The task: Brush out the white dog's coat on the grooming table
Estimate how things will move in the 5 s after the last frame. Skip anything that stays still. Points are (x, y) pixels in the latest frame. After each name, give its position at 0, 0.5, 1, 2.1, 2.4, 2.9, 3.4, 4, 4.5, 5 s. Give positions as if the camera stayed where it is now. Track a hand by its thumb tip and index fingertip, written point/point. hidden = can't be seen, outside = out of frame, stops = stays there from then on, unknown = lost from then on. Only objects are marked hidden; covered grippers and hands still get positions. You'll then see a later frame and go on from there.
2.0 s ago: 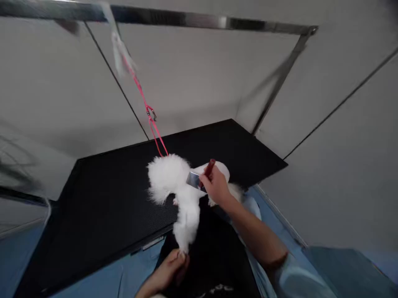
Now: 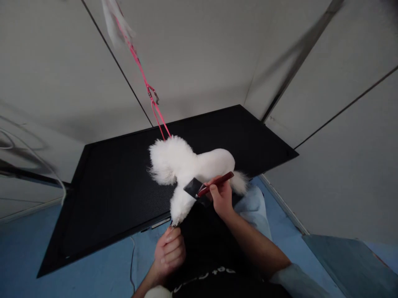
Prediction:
red-handled slicker brush: (206, 189) (205, 185) (198, 211) (197, 185) (205, 164) (201, 181) (198, 201) (202, 204) (198, 205) (194, 207)
left hand: (172, 227)/(169, 245) (171, 229)/(167, 246) (194, 225)/(194, 230) (190, 229)/(195, 217) (192, 234)/(196, 221) (191, 236)/(194, 221) (188, 231)/(193, 220) (186, 229)/(193, 225) (167, 222)/(171, 229) (162, 225)/(163, 225)
right hand: (206, 186)/(208, 185) (209, 180)/(210, 182) (199, 192)/(201, 189) (195, 175)/(197, 173) (197, 167)/(199, 166) (195, 174)/(198, 174) (198, 181)/(201, 178) (207, 185)/(209, 182) (210, 185)/(212, 183) (205, 188)/(207, 187)

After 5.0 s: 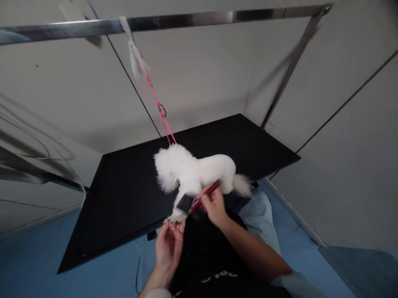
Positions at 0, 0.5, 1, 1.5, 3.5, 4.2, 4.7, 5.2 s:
red-handled slicker brush: (196, 204) (211, 177) (205, 189) (210, 236) hidden (205, 189) (195, 200) (220, 197)
right hand: (206, 186)/(208, 186) (210, 176)/(213, 176) (204, 186)/(208, 183) (199, 203)/(200, 209) unknown

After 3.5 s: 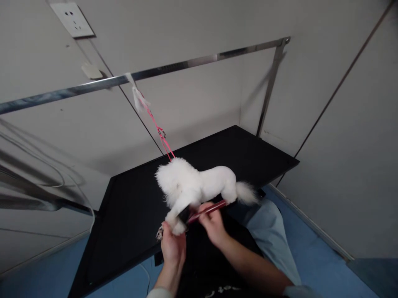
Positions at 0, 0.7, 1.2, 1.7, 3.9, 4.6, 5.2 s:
red-handled slicker brush: hidden (204, 200) (196, 211) (220, 206) (208, 178) (193, 191) (215, 166)
small fluffy white dog: (196, 185) (191, 182) (193, 183) (195, 182) (217, 177) (211, 167) (208, 162)
left hand: (164, 217)/(175, 209) (166, 222)/(182, 210) (167, 222)/(187, 208) (176, 219)/(184, 203) (212, 142)/(212, 164) (228, 112)/(227, 138) unknown

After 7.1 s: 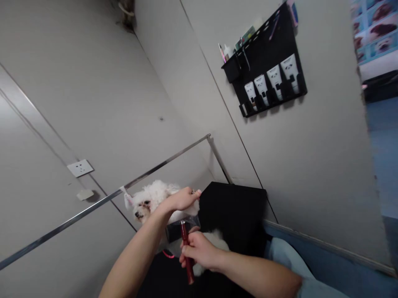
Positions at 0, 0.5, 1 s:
red-handled slicker brush: (185, 237) (196, 228) (189, 219)
small fluffy white dog: (172, 229) (177, 222) (172, 221)
left hand: (202, 191)/(197, 203) (205, 194)/(197, 208) (194, 186)/(193, 200)
right hand: (180, 241)/(183, 240) (192, 245)/(196, 245) (185, 235)/(186, 232)

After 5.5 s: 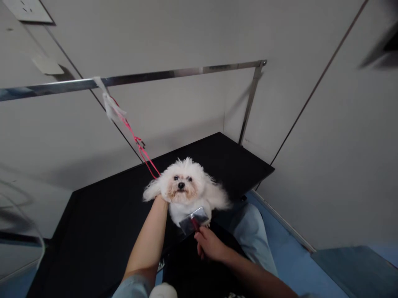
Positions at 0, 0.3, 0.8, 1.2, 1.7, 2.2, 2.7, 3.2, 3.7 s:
red-handled slicker brush: (195, 223) (196, 212) (194, 209) (195, 196) (205, 202) (200, 198) (214, 209) (204, 196) (209, 199)
small fluffy white dog: hidden hidden (191, 186) (181, 183) (181, 186) (181, 183) (184, 183) (182, 180) hidden
right hand: (193, 226)/(195, 232) (195, 224)/(197, 228) (200, 217)/(198, 220) (201, 209)/(199, 212) (206, 204)/(205, 210) (208, 207)/(206, 210) (213, 211)/(213, 214) (211, 210)/(210, 214) (212, 207)/(211, 210)

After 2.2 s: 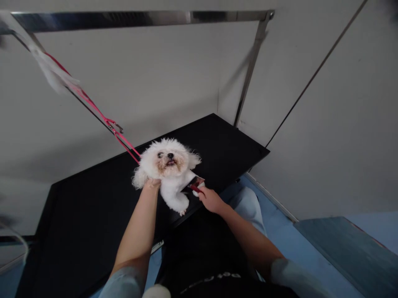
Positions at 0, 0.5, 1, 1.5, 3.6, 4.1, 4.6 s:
red-handled slicker brush: (195, 187) (209, 197) (198, 184) (204, 188) (181, 186) (175, 205) (219, 192)
right hand: (202, 196)/(201, 198) (208, 199)/(209, 202) (206, 198)/(206, 202) (207, 196)/(206, 198) (180, 203)/(179, 207) (175, 203)/(176, 209) (210, 204)/(213, 203)

